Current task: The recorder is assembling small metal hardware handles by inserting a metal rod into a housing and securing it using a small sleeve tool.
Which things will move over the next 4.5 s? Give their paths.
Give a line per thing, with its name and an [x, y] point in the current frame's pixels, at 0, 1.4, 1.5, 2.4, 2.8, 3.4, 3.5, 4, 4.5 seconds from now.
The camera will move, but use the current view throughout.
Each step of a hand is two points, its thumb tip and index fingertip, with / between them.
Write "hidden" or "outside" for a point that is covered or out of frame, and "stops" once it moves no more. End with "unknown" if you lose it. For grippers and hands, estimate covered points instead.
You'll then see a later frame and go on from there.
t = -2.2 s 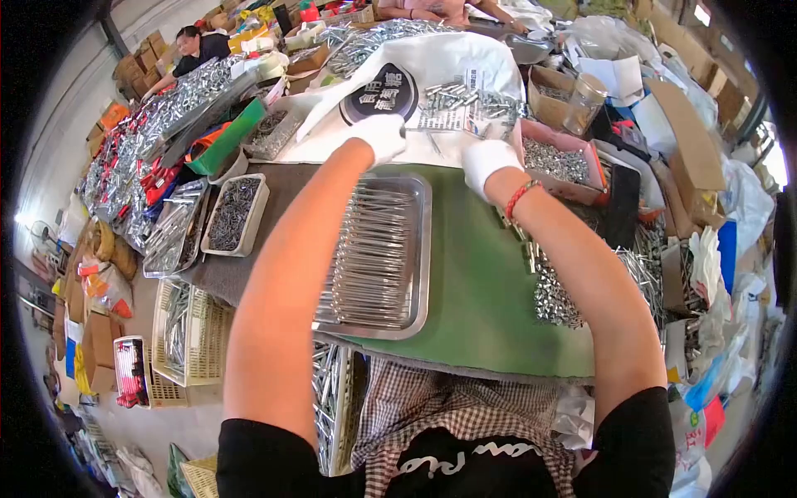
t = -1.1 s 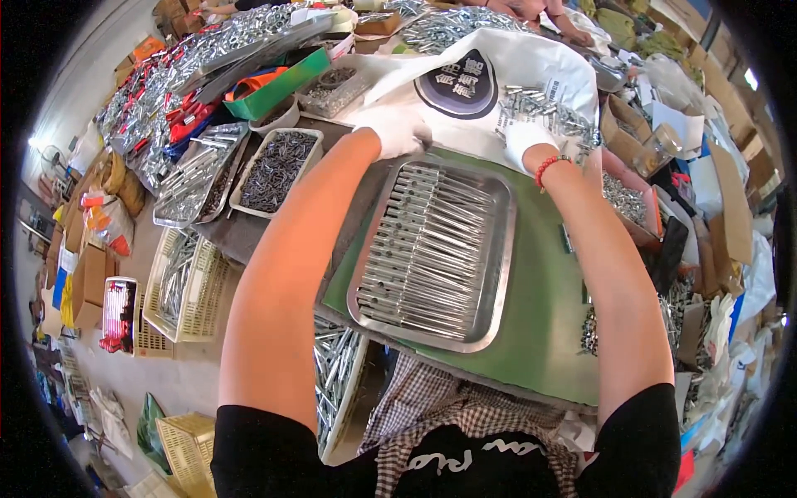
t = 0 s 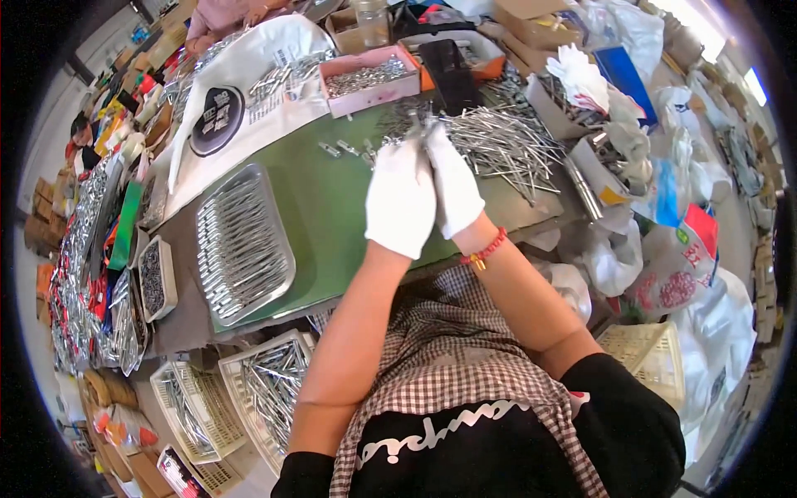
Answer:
small metal housing: hidden [422, 218] [425, 228] [439, 241] [440, 238] [440, 234] [443, 232] hidden hidden
left hand: [417, 160]/[415, 142] [398, 219]/[398, 212] [409, 239]/[410, 230] [431, 250]/[429, 241] [433, 249]/[431, 242] [433, 247]/[431, 238] [434, 246]/[433, 237] [419, 252]/[414, 245] [414, 248]/[409, 244]
right hand: [425, 129]/[407, 136] [511, 120]/[511, 114] [499, 170]/[493, 163] [470, 231]/[464, 224] [466, 218]/[460, 214] [459, 226]/[451, 222] [457, 230]/[449, 224] [426, 244]/[430, 241] [430, 248]/[431, 241]

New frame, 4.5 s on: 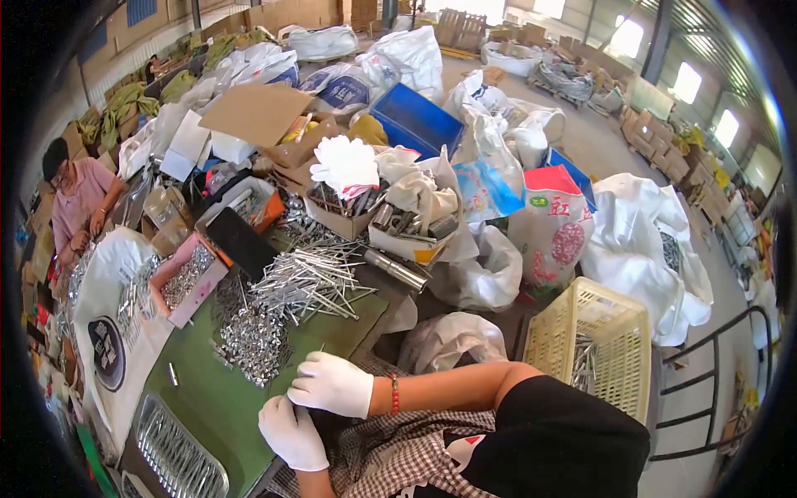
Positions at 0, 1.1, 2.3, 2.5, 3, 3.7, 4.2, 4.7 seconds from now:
small metal housing: [173, 373] [173, 373] [173, 370] [201, 380] [288, 401] [300, 398] stops
left hand: [299, 406]/[293, 406] [312, 393]/[307, 395] [166, 369]/[167, 367] [191, 390]/[193, 387] [295, 405]/[288, 399] [305, 407]/[296, 402] stops
right hand: [308, 401]/[304, 396] [329, 354]/[313, 348] [331, 331]/[322, 325] [320, 299]/[309, 295] [327, 370]/[312, 371] [317, 377]/[312, 378] [302, 359]/[301, 356] [306, 387]/[297, 385]

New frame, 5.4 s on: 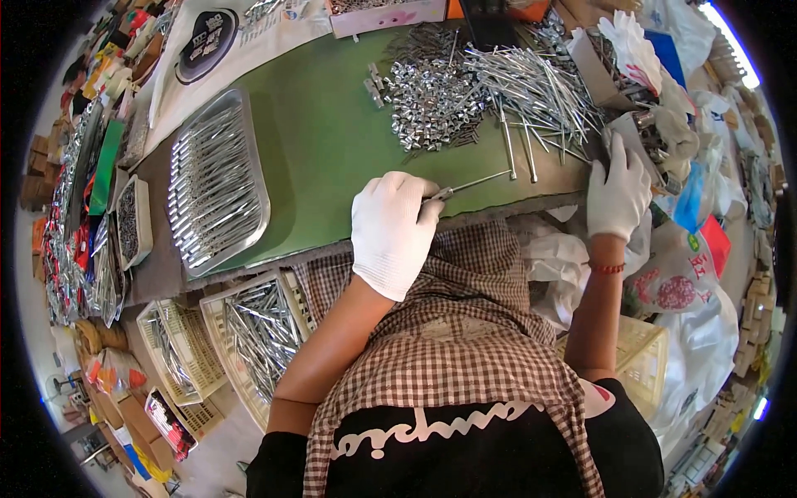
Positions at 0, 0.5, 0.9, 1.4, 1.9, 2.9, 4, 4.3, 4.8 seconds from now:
steel cylinder sleeve tool: [542, 187] [473, 207] [577, 170] [612, 165] stops
thin metal rod: [529, 154] [529, 154] [529, 154] [529, 154] [542, 144] [588, 155] [521, 251] [535, 262] [530, 268]
left hand: [434, 206]/[427, 197] [430, 206]/[423, 197] [434, 204]/[432, 191] [439, 203]/[435, 200] [177, 169]/[171, 161] [184, 148]/[187, 140] [517, 244]/[507, 243] [531, 253]/[517, 252] [517, 263]/[514, 259]
right hand: [607, 156]/[618, 126] [480, 238]/[479, 185] [562, 189]/[588, 155] [526, 158]/[542, 157] [557, 150]/[553, 143] [576, 162]/[565, 137] [636, 268]/[636, 270] [516, 267]/[517, 263] [501, 276]/[509, 270]

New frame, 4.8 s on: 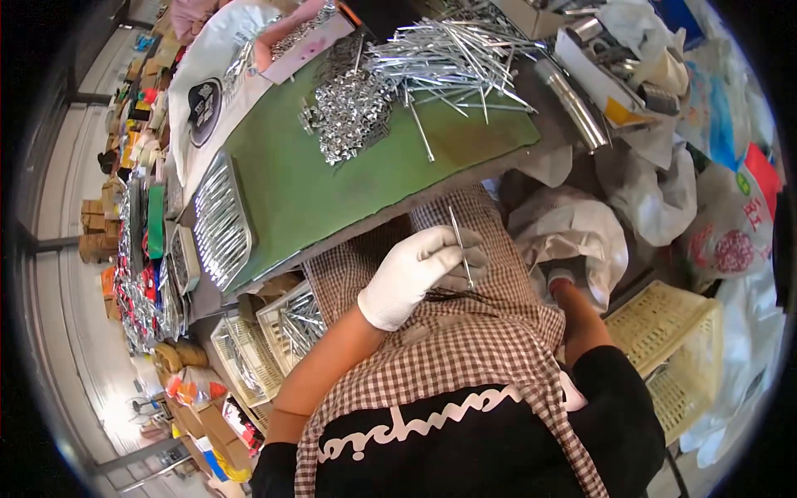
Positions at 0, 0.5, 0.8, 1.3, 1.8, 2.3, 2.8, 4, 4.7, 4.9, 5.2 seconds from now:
small metal housing: hidden hidden hidden [303, 129] [303, 129] [303, 129] [303, 129] [303, 129] [306, 118] [301, 135] [360, 194]
thin metal rod: [461, 247] [457, 230] [483, 234] [410, 239] [399, 236] [399, 238] [404, 237] [401, 163] hidden hidden hidden
thin metal rod: hidden hidden [498, 251] [439, 212] [423, 224] [422, 233] [424, 232] [462, 154] [469, 140] [436, 160] [422, 173]
left hand: [458, 244]/[475, 238] [459, 242]/[471, 241] [481, 252]/[484, 244] [428, 246]/[440, 240] [415, 236]/[431, 231] [416, 232]/[428, 230] [419, 231]/[432, 232] [408, 182]/[403, 166] [320, 122]/[311, 121] [316, 137]/[308, 129] [374, 202]/[369, 191]
right hand: [545, 254]/[553, 247] [561, 267]/[555, 256] [521, 252]/[516, 246] [439, 213]/[440, 203] [418, 217]/[424, 217] [411, 209]/[413, 207] [412, 206]/[417, 204] [485, 123]/[483, 122] [489, 144]/[489, 139] [461, 157]/[458, 153] [446, 168]/[439, 164]

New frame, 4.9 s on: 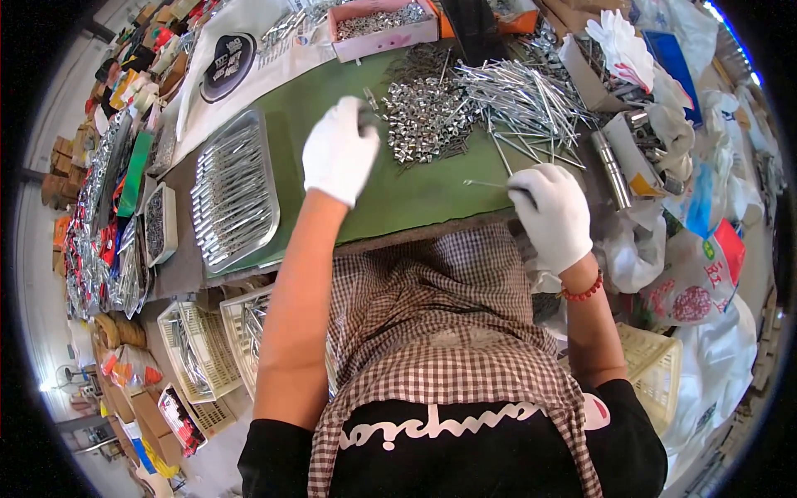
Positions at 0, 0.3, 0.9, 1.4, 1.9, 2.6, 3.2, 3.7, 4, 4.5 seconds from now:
steel cylinder sleeve tool: [610, 169] [610, 169] [610, 169] [610, 169] [610, 169] [610, 169] [459, 214] [565, 171] [599, 137] [607, 168]
small metal housing: [366, 118] [425, 199] [432, 205] [440, 204] [441, 203] [438, 209] [434, 203] [434, 202] [440, 202] [190, 192]
thin metal rod: [494, 186] [476, 194] [463, 197] [470, 193] [467, 197] [475, 191] [482, 185] [470, 185] [473, 194] hidden
left hand: [369, 127]/[361, 115] [422, 210]/[421, 197] [429, 219]/[428, 208] [438, 216]/[437, 208] [440, 216]/[438, 207] [444, 222]/[441, 212] [435, 216]/[432, 207] [435, 211]/[432, 198] [438, 206]/[436, 198] [210, 178]/[203, 173]
right hand: [519, 189]/[518, 184] [500, 195]/[495, 189] [479, 182]/[477, 178] [464, 156]/[463, 149] [471, 197]/[461, 189] [490, 209]/[474, 182] [489, 235]/[489, 183] [569, 196]/[589, 156] [586, 167]/[590, 140] [565, 134]/[566, 125]

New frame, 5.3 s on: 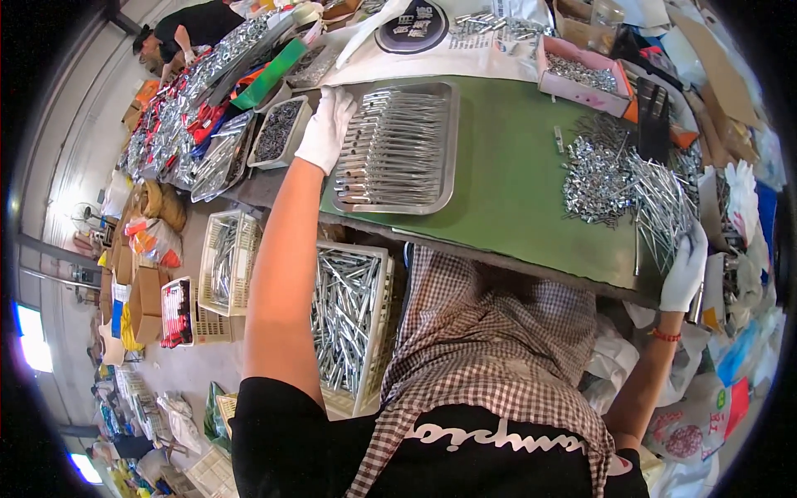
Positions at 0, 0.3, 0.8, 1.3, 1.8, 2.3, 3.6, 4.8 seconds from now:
steel cylinder sleeve tool: [697, 299] [697, 299] [697, 299] [697, 299] [697, 299] [697, 299] [697, 299] [598, 281]
small metal housing: [559, 139] [559, 139] [546, 138] [590, 246] [579, 257] [577, 258] hidden [572, 257]
thin metal rod: hidden hidden [622, 253] [630, 246] [590, 260] [589, 261] hidden [610, 257]
left hand: [325, 91]/[343, 88] [406, 90]/[403, 76] [523, 133]/[526, 126] [573, 248]/[578, 237] [563, 262]/[566, 254] stops
right hand: [688, 238]/[693, 223] [703, 240]/[704, 224] [630, 269]/[628, 255] [640, 260]/[638, 251] [605, 268]/[604, 260] [598, 264]/[600, 257] [576, 265]/[580, 261] [581, 307]/[603, 264]

